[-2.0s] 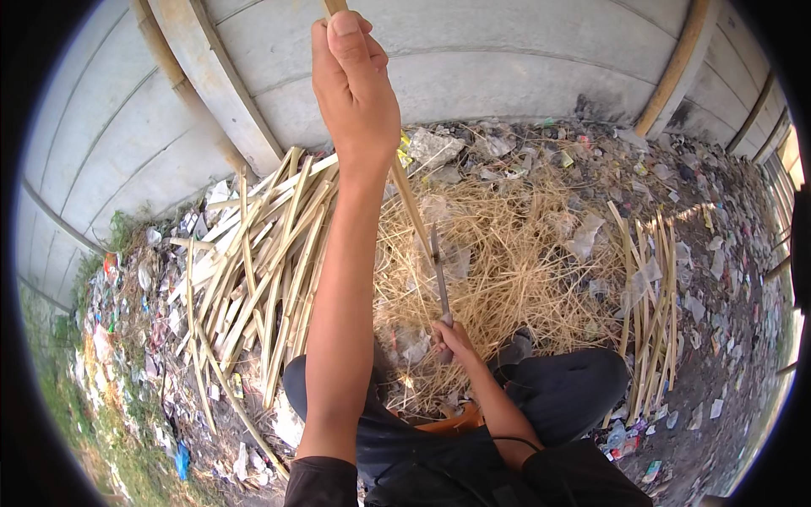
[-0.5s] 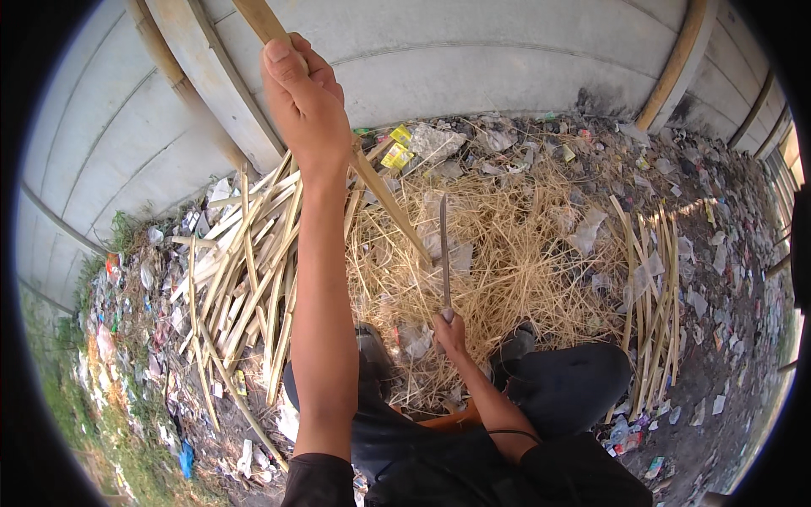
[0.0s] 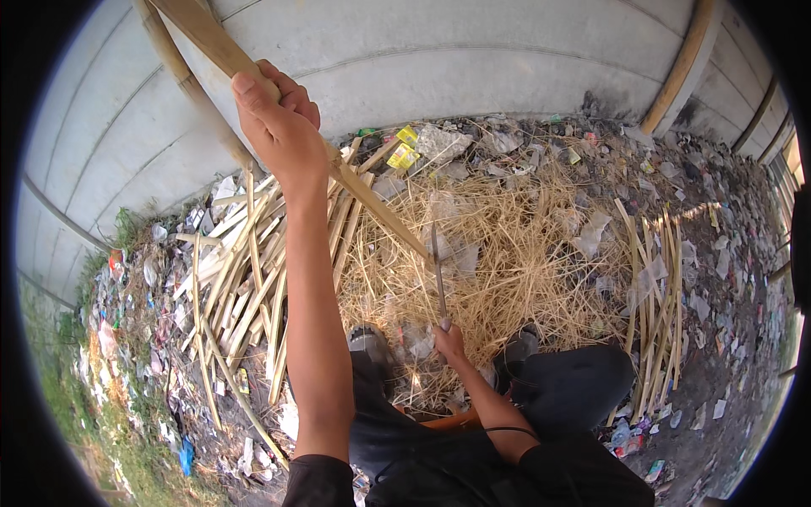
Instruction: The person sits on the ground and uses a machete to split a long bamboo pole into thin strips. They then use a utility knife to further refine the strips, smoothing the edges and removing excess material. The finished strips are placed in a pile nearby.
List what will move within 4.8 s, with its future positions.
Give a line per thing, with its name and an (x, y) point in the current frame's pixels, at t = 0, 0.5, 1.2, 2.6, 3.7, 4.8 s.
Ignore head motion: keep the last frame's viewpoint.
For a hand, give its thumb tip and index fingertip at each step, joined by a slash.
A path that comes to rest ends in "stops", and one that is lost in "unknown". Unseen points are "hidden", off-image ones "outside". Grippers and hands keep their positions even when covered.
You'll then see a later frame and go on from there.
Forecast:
long bamboo strip: (345, 175) (348, 177) (348, 179) (355, 179) (360, 184) (357, 187)
machete: (440, 281) (438, 283) (451, 251) (441, 250) (434, 229) (446, 250)
left hand: (233, 80)/(282, 75) (235, 79)/(286, 72) (240, 79)/(285, 74) (251, 73)/(299, 77) (266, 68)/(307, 63) (254, 73)/(303, 78)
right hand: (434, 326)/(438, 334) (437, 322)/(441, 330) (437, 300)/(442, 313) (438, 305)/(442, 310) (430, 296)/(441, 305) (436, 309)/(442, 316)

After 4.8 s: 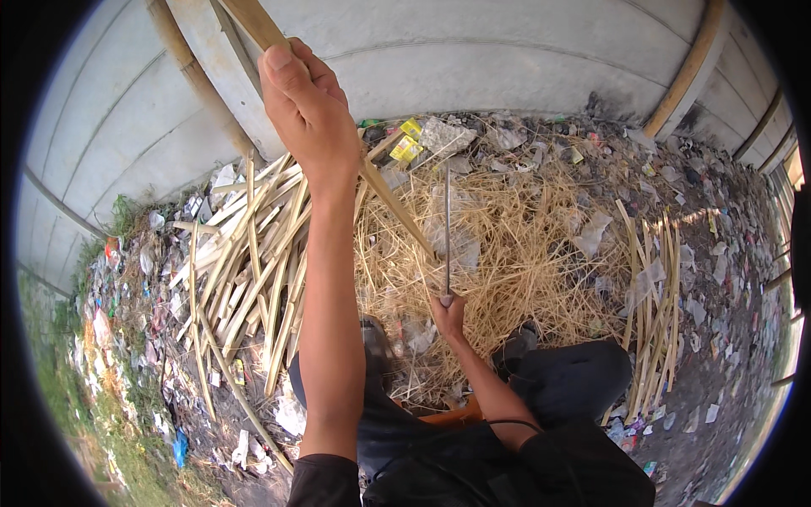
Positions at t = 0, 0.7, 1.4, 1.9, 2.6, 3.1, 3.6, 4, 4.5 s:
long bamboo strip: (370, 174) (346, 171) (357, 175) (365, 177) (364, 176) (365, 178) (368, 177) (357, 181) (358, 178)
machete: (447, 243) (446, 248) (442, 281) (443, 280) (450, 253) (445, 245) (445, 279) (456, 219) (452, 284)
left hand: (268, 51)/(318, 60) (225, 83)/(284, 71) (241, 69)/(293, 66) (258, 58)/(301, 69) (255, 58)/(299, 69) (259, 56)/(303, 66) (260, 61)/(303, 70) (251, 69)/(289, 75) (248, 67)/(292, 75)
right hand: (436, 303)/(442, 310) (437, 310)/(446, 320) (436, 322)/(442, 328) (438, 322)/(444, 328) (437, 310)/(443, 318) (435, 303)/(439, 309) (437, 322)/(442, 328) (437, 282)/(443, 290) (446, 331)/(452, 336)

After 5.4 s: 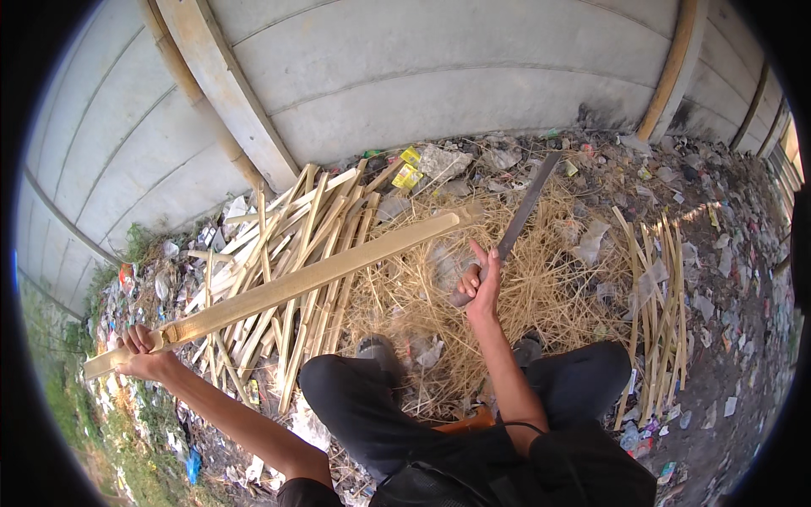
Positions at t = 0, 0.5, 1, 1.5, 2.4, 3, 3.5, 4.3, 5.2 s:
long bamboo strip: (289, 285) (378, 254) (496, 176) (483, 129) (407, 139) (416, 114) (425, 109) (443, 120) (414, 113)
machete: (517, 226) (596, 204) (695, 123) outside (574, 168) (476, 237) (456, 240) (501, 206) (465, 234)
left hand: (112, 369)/(121, 342) (197, 308)/(206, 288) (287, 259)/(307, 282) (459, 156)/(430, 103) (404, 79)/(415, 98) outside outside outside outside
right hand: (492, 250)/(468, 245) (560, 203)/(555, 213) (648, 111)/(630, 91) (563, 3)/(561, 21) (541, 185)/(537, 205) (455, 276)/(459, 294) (439, 287)/(443, 300) (467, 275)/(474, 289) (451, 299)/(457, 310)

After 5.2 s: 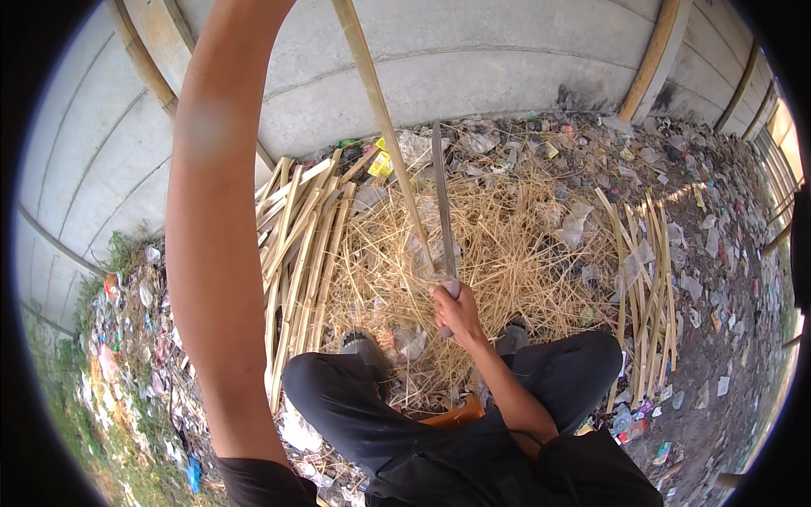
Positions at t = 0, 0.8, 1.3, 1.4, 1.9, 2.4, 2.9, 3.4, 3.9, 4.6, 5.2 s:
long bamboo strip: (376, 99) (367, 98) (354, 102) (361, 101) (352, 107) (350, 120) (354, 133) (336, 119) (342, 124) (330, 124) (321, 119)
machete: (445, 222) (429, 238) (517, 168) (506, 190) (456, 199) (430, 255) (489, 186) (428, 247) (503, 189) (469, 201) (424, 248)
right hand: (433, 289)/(439, 300) (430, 293)/(435, 301) (455, 262)/(467, 275) (444, 279)/(452, 291) (444, 281)/(452, 292) (432, 306)/(439, 309) (448, 278)/(458, 286) (431, 308)/(440, 308) (444, 285)/(458, 294) (447, 287)/(462, 294) (431, 316)/(440, 316)

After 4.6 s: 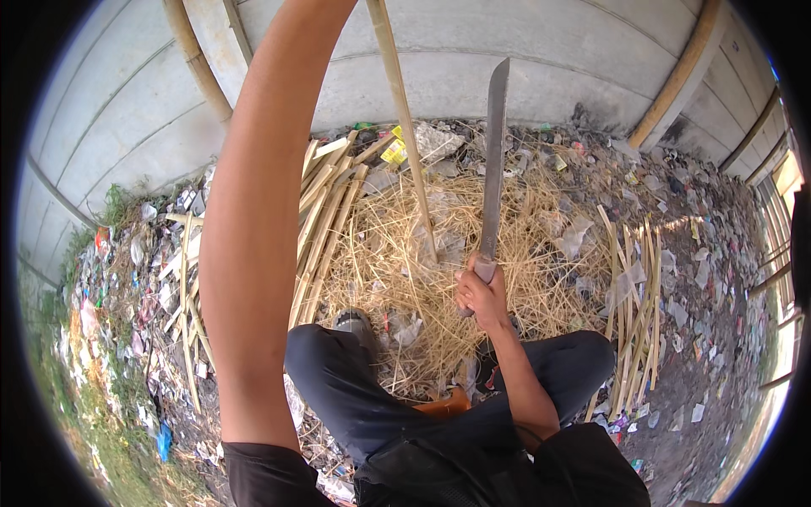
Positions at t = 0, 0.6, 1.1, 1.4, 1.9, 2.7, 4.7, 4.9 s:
long bamboo strip: (398, 91) (389, 85) (394, 94) (384, 80) (389, 88) (384, 89) (383, 99) (374, 95)
machete: (492, 193) (435, 235) (500, 179) (431, 237) (516, 177) (507, 176) (439, 250) (437, 242)
right hand: (460, 272)/(473, 280) (434, 302)/(442, 303) (452, 263)/(457, 270) (431, 294)/(438, 298) (461, 262)/(470, 271) (464, 260)/(478, 268) (442, 290)/(449, 293) (433, 300)/(440, 301)

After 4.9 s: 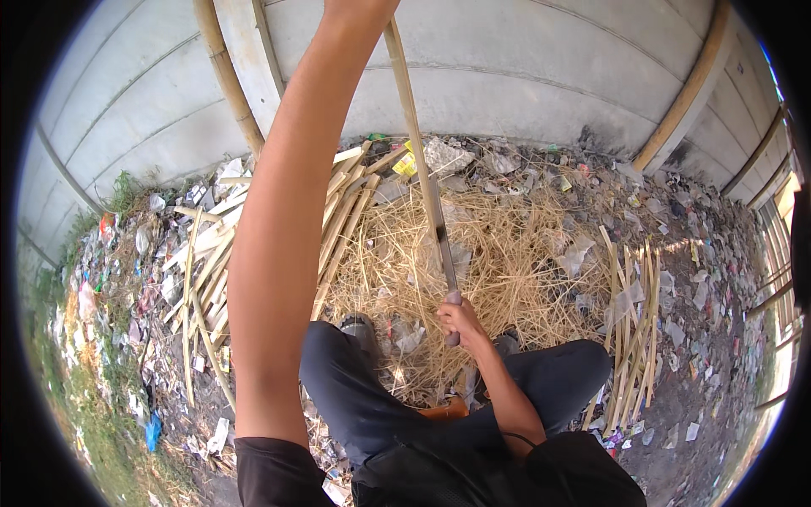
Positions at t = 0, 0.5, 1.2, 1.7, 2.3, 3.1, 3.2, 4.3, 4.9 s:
machete: (445, 251) (445, 253) (474, 226) (443, 254) (448, 217) (443, 225) (441, 209) (430, 220) (449, 263)
right hand: (438, 306)/(445, 307) (443, 302)/(446, 308) (451, 289)/(460, 290) (439, 306)/(442, 307) (441, 287)/(447, 297) (441, 293)/(446, 296) (442, 280)/(447, 285) (434, 286)/(435, 291) (440, 306)/(446, 314)

